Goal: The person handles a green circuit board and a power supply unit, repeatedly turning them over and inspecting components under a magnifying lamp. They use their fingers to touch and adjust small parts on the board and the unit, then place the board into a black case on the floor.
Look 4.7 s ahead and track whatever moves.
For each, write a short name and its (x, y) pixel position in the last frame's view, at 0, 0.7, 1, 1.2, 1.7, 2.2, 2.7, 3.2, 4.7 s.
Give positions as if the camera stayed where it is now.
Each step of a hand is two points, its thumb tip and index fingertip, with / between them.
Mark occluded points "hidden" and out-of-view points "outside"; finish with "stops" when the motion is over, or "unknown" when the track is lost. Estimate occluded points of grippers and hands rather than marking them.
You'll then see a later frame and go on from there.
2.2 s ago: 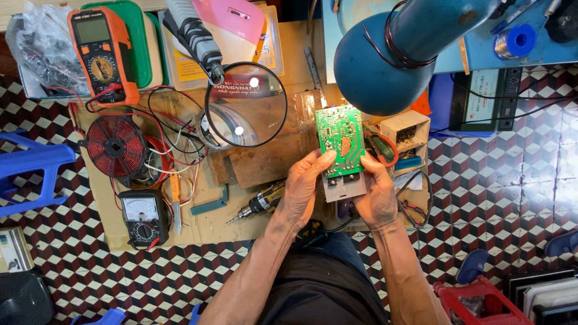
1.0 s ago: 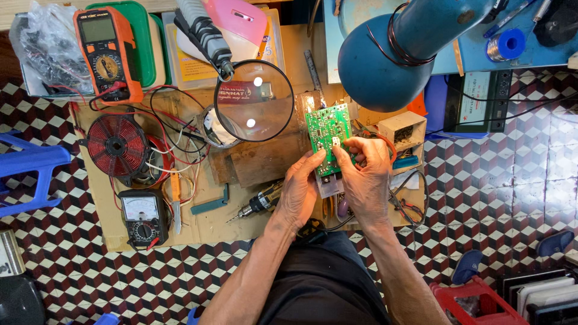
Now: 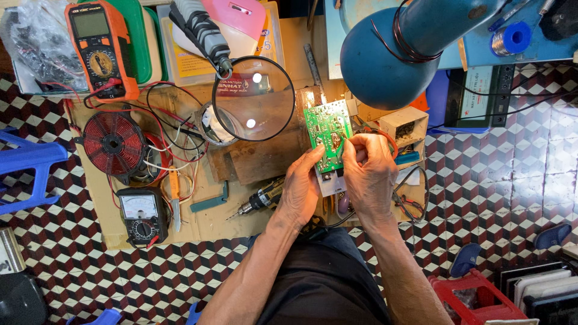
green circuit board with heatsink: (330, 145) (323, 144) (325, 144) (328, 145) (327, 145) (324, 147) (326, 148) (327, 149) (313, 156)
left hand: (318, 150)/(331, 144) (309, 147)/(323, 143) (314, 152)/(325, 147) (315, 152)/(327, 147) (322, 149)/(328, 142) (325, 151)/(329, 143) (333, 151)/(327, 149) (331, 154)/(328, 135) (296, 163)/(307, 153)
right hand: (347, 142)/(351, 144) (351, 144)/(352, 143) (348, 143)/(345, 143) (341, 143)/(339, 143) (337, 144)/(340, 145) (344, 147)/(339, 137) (347, 150)/(344, 138) (344, 152)/(343, 141) (311, 174)/(321, 155)

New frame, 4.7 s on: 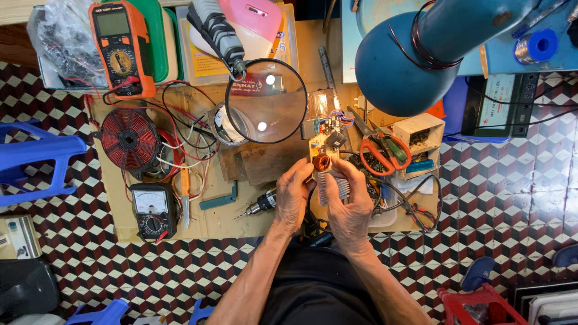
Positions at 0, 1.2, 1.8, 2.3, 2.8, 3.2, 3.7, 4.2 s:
green circuit board with heatsink: (327, 158) (318, 155) (316, 155) (316, 153) (323, 153) (326, 155) (323, 152) (322, 153)
left hand: (309, 164)/(321, 154) (299, 163)/(310, 157) (295, 161)/(305, 156) (298, 162)/(307, 155) (306, 166)/(314, 166) (309, 168)/(315, 165) (305, 164)/(315, 162) (304, 164)/(313, 161)
right hand: (324, 177)/(335, 158) (309, 170)/(322, 154) (306, 171)/(322, 150) (308, 173)/(319, 152) (314, 172)/(328, 154) (314, 174)/(326, 154) (312, 171)/(326, 154) (311, 170)/(323, 151)

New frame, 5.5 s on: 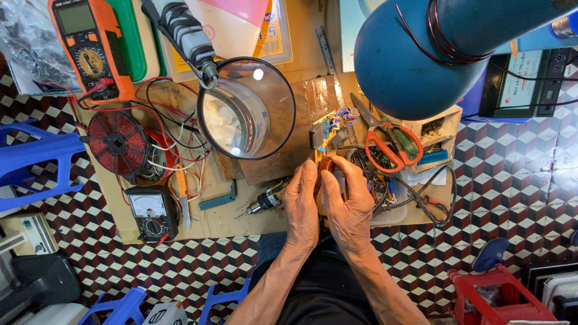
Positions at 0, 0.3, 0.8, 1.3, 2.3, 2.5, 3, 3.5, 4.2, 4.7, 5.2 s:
green circuit board with heatsink: (323, 157) (321, 155) (336, 152) (347, 160) (343, 159) (342, 159) (337, 160) (333, 160) (328, 158) stops
left hand: (307, 167)/(324, 163) (301, 166)/(321, 159) (313, 165)/(325, 145) (327, 154)/(329, 143) (343, 152)/(339, 150) (339, 152)/(337, 150) (332, 154)/(331, 151) (325, 153)/(325, 148) (313, 152)/(316, 149) (319, 153)/(320, 149) (320, 155)/(320, 152)
right hand: (325, 176)/(334, 157) (315, 185)/(333, 154) (344, 171)/(342, 139) (368, 178)/(345, 135) (364, 176)/(341, 137) (360, 177)/(339, 139) (353, 179)/(336, 143) (350, 180)/(335, 145) (341, 181)/(332, 150) stops

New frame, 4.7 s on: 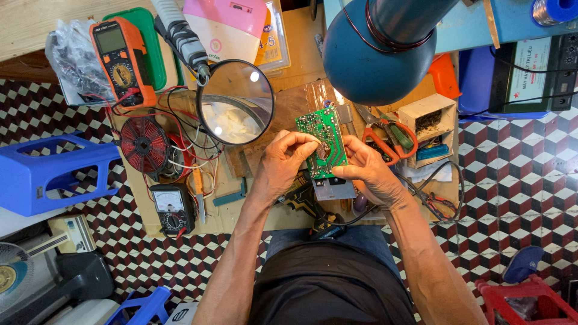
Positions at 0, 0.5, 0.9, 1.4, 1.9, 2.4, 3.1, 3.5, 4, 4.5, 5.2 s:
green circuit board with heatsink: (324, 152) (323, 153) (322, 153) (323, 150) (323, 149) (323, 151) (331, 148) (336, 149) stops
left hand: (313, 147)/(315, 144) (313, 148)/(315, 146) (315, 146)/(315, 144) (319, 144)/(316, 139) (323, 152)/(321, 145) (321, 154)/(317, 152) (294, 142)/(293, 131) (326, 147)/(326, 133) (333, 151)/(326, 133) (336, 151)/(331, 142) (332, 154)/(317, 136)
right hand: (336, 171)/(329, 143) (332, 173)/(326, 146) (332, 172)/(326, 145) (334, 167)/(326, 140) (333, 167)/(327, 142) (329, 172)/(326, 143) (344, 166)/(335, 138) (353, 164)/(341, 138) (355, 167)/(343, 139) (354, 167)/(341, 140) (348, 155)/(345, 137)

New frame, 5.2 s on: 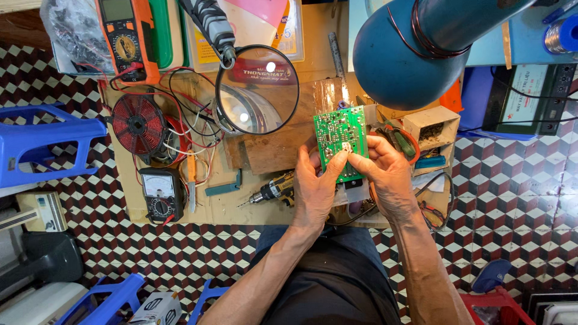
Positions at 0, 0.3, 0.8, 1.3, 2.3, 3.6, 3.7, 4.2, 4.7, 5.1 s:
green circuit board with heatsink: (342, 153) (345, 154) (347, 159) (348, 160) (343, 162) (352, 160) (353, 160) (351, 157) (351, 155) (354, 148)
left hand: (343, 154)/(326, 135) (345, 157)/(332, 137) (345, 161)/(334, 133) (345, 160)/(331, 134) (341, 162)/(332, 140) (349, 166)/(350, 154) (350, 167)/(352, 157) (347, 164)/(351, 156) (346, 161)/(350, 155) (349, 153)/(355, 143)
right hand: (355, 157)/(353, 139) (357, 158)/(359, 140) (357, 163)/(364, 143) (360, 165)/(366, 143) (356, 164)/(360, 144) (363, 168)/(375, 145) (363, 167)/(375, 144) (363, 164)/(375, 142) (362, 161)/(373, 140) (373, 156)/(380, 131)

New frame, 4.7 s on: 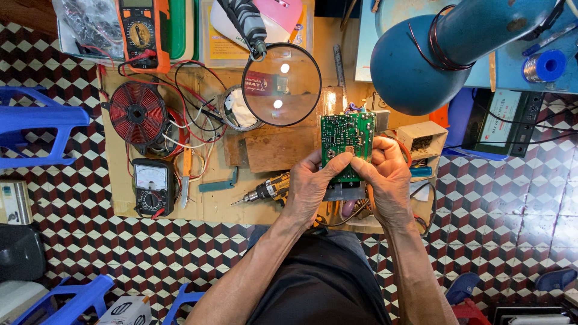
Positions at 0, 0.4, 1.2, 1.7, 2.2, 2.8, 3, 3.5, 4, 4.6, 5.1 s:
green circuit board with heatsink: (347, 154) (351, 147) (348, 149) (346, 148) (344, 148) (324, 159) (313, 179) (317, 183) (317, 191) (334, 164) (343, 158)
left hand: (343, 159)/(346, 154) (348, 151)/(353, 142) (345, 151)/(350, 144) (344, 152)/(350, 146) (343, 151)/(348, 143) (318, 155)/(328, 150) (300, 174)/(304, 176) (306, 174)/(322, 168) (304, 181)/(319, 176) (331, 163)/(337, 157) (342, 159)/(348, 153)
right hand: (357, 161)/(367, 142) (368, 155)/(374, 134) (363, 141)/(361, 137) (360, 141)/(361, 136) (360, 144)/(359, 137) (382, 144)/(364, 145) (386, 146)/(369, 144) (363, 159)/(356, 149) (343, 163)/(330, 146) (369, 151)/(352, 137) (361, 166)/(354, 150)

